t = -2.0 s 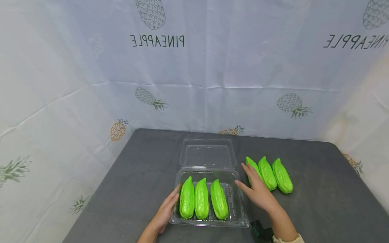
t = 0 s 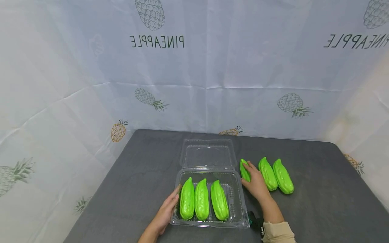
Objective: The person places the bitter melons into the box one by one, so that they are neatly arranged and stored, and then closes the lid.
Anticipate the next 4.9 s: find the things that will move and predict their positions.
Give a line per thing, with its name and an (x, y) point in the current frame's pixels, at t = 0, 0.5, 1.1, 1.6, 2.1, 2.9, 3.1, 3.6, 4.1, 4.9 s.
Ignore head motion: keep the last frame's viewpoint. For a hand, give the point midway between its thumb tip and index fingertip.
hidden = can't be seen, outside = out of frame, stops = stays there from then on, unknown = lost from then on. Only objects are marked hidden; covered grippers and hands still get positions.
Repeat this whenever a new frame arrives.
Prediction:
green bitter melon: (247, 172) (246, 174) (248, 175) (251, 177) (257, 180) (245, 190) (240, 191) (231, 192) (230, 194) (229, 195)
right hand: (245, 173) (243, 174) (247, 172) (250, 172) (257, 174) (244, 181) (240, 183) (230, 186) (228, 191) (226, 194)

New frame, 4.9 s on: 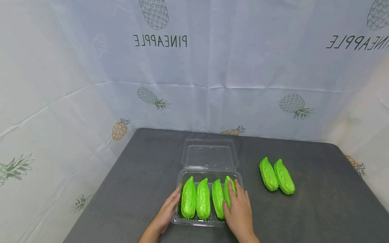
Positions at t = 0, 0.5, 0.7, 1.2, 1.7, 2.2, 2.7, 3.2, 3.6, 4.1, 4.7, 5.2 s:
green bitter melon: (269, 174) (269, 174) (269, 174) (269, 174) (269, 174) (269, 174) (269, 174) (269, 174) (269, 174) (269, 174) (263, 174) (259, 171)
right hand: (227, 194) (226, 195) (223, 195) (216, 202) (216, 203) (223, 194) (239, 183) (251, 174) (259, 170) (261, 170) (262, 171) (257, 173)

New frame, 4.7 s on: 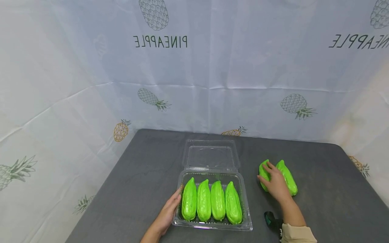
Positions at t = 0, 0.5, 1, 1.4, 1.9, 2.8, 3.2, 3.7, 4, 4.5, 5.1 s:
green bitter melon: (265, 175) (260, 173) (260, 173) (260, 173) (263, 175) (262, 181) (264, 185) (262, 189) (254, 193) (236, 189) (205, 185)
right hand: (264, 172) (259, 174) (257, 173) (258, 173) (262, 170) (263, 172) (264, 175) (263, 179) (255, 182) (235, 181) (203, 177)

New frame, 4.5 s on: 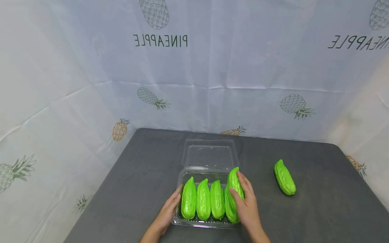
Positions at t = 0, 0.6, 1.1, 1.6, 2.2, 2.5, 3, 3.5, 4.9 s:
green bitter melon: (236, 188) (204, 185) (197, 189) (195, 192) stops
right hand: (235, 180) (203, 177) (193, 183) (190, 187) (188, 190) (189, 189) (199, 185) (230, 181) (267, 168)

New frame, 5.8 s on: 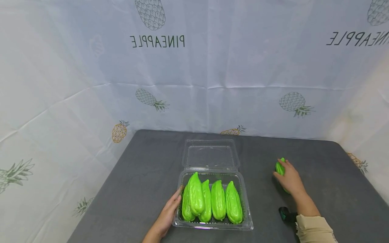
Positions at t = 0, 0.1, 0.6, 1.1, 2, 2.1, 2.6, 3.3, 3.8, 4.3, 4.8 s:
green bitter melon: (283, 174) (283, 174) (285, 174) (284, 174) (280, 177) (278, 177) (269, 178) (254, 180) (253, 189) (239, 188) (224, 191)
right hand: (279, 167) (281, 167) (283, 168) (284, 168) (280, 166) (278, 166) (269, 168) (253, 170) (253, 178) (237, 178) (222, 181)

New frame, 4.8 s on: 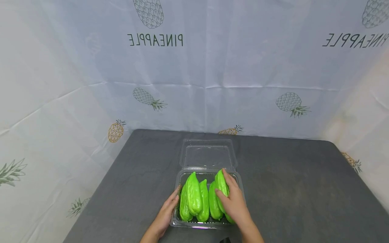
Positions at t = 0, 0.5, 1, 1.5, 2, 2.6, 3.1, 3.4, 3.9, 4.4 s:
left hand: (179, 192) (179, 192) (179, 192) (179, 192) (179, 192) (178, 192) (179, 192) (175, 191) (163, 169) (178, 156)
right hand: (220, 180) (217, 184) (220, 184) (222, 184) (220, 184) (219, 184) (223, 181) (232, 177) (247, 158) (240, 151)

